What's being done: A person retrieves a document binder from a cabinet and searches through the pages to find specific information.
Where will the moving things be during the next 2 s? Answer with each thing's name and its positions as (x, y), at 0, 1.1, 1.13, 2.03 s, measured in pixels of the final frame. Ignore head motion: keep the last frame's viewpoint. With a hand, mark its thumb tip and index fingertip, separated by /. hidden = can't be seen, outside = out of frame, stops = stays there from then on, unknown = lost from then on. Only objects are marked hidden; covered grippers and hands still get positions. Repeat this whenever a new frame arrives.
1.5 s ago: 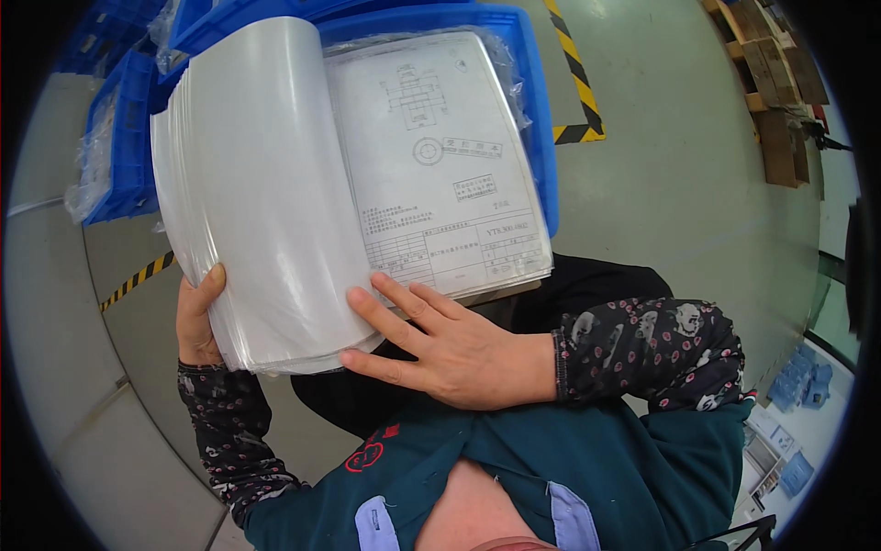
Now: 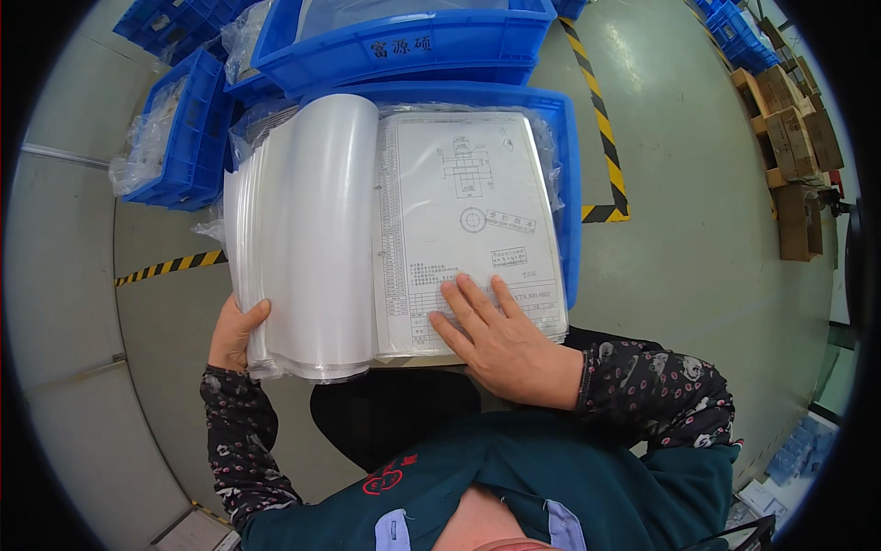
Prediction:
left hand: (266, 301)/(263, 279) (294, 358)/(263, 317) (300, 359)/(268, 320) (521, 363)/(527, 333)
right hand: (472, 356)/(442, 313) (566, 346)/(557, 296) (570, 346)/(563, 297) (586, 368)/(576, 342)

